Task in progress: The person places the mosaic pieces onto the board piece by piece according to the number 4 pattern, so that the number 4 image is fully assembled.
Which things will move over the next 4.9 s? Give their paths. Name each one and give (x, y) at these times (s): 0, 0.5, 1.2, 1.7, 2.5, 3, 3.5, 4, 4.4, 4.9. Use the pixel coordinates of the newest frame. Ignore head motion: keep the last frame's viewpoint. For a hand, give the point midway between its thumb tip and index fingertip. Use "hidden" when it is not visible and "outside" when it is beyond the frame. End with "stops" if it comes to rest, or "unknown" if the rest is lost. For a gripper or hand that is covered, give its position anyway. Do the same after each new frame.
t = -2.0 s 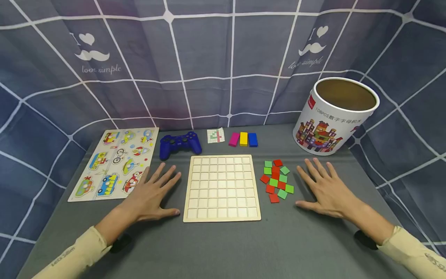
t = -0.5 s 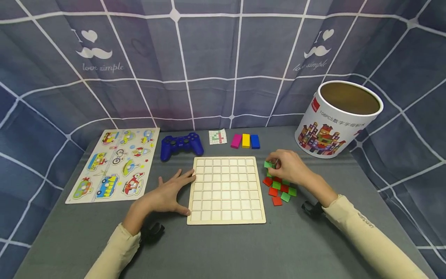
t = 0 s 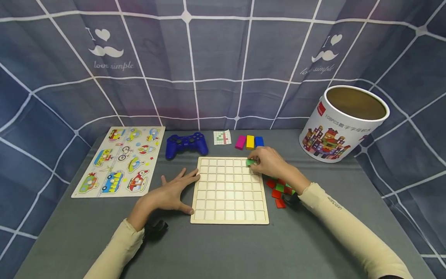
green square mosaic tile: (250, 162) (240, 161) stops
green square mosaic tile: (275, 168) (275, 168) (275, 168) (275, 168) (273, 166) (256, 165) (236, 169) (229, 169) stops
right hand: (249, 164) (239, 162) (244, 159) (271, 167) (272, 167) (254, 167) (235, 171) (226, 172) (239, 167) (269, 177)

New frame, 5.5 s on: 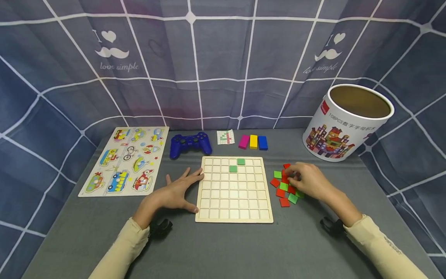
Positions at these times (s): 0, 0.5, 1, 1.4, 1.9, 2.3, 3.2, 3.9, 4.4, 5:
green square mosaic tile: (277, 174) (277, 174) (257, 170) (235, 174) (224, 177) stops
right hand: (286, 178) (276, 177) (256, 173) (234, 176) (223, 179) (227, 177) (277, 184) (285, 192) (285, 190) (283, 188)

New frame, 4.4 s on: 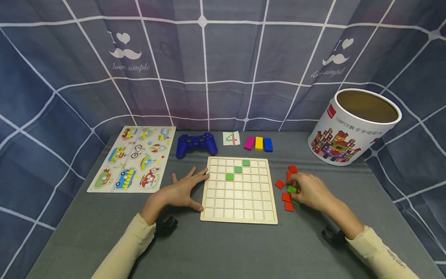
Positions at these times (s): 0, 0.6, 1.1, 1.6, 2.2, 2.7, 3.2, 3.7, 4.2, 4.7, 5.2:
green square mosaic tile: (291, 189) (290, 186) (270, 184) (246, 183) (224, 184) stops
green square mosaic tile: (299, 185) (299, 185) (299, 185) (299, 185) (299, 185) (299, 185) (299, 185) (299, 185) (301, 183) (297, 181) (266, 185)
right hand: (290, 192) (288, 189) (267, 187) (245, 186) (222, 186) (219, 186) (257, 185) (295, 185) (303, 185) (297, 184) (265, 188)

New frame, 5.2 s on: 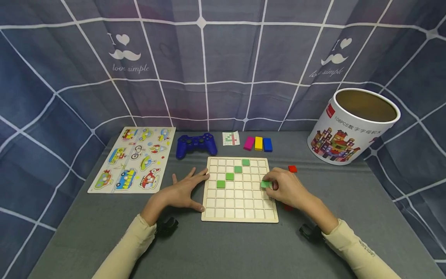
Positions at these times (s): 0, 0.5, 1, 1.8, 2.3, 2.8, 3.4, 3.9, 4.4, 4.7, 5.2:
green square mosaic tile: (266, 184) (237, 191) (223, 193) stops
green square mosaic tile: (298, 201) (298, 201) (298, 201) (298, 201) (298, 201) (298, 202) (299, 204) (279, 198) (258, 199) (254, 198) (283, 204)
right hand: (265, 187) (237, 194) (220, 196) (235, 200) (276, 203) (296, 206) (299, 207) (279, 202) (257, 202) (253, 202) (282, 207)

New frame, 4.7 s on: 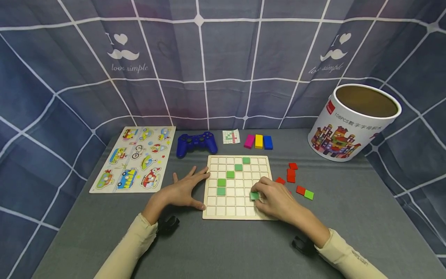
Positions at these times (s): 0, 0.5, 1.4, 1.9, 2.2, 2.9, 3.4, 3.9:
green square mosaic tile: (254, 195) (283, 201) (301, 202) (301, 202) (301, 202) (301, 202) (301, 202) hidden
green square mosaic tile: (309, 195) (309, 194) (310, 194) (290, 187) (264, 188) (235, 191) (231, 192) (231, 192)
right hand: (254, 200) (283, 204) (309, 197) (291, 190) (264, 191) (235, 194) (231, 193) (267, 198)

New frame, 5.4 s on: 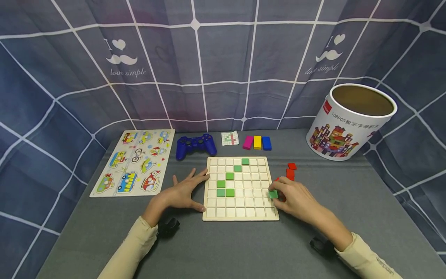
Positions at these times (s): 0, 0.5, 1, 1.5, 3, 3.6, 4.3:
green square mosaic tile: (273, 195) (257, 195) (243, 193) (240, 192) stops
red square mosaic tile: (292, 166) (292, 166) (292, 166) (292, 166) (291, 165) (263, 167) (246, 168)
right hand: (271, 198) (254, 199) (242, 196) (238, 195) (293, 166) (262, 169) (245, 171)

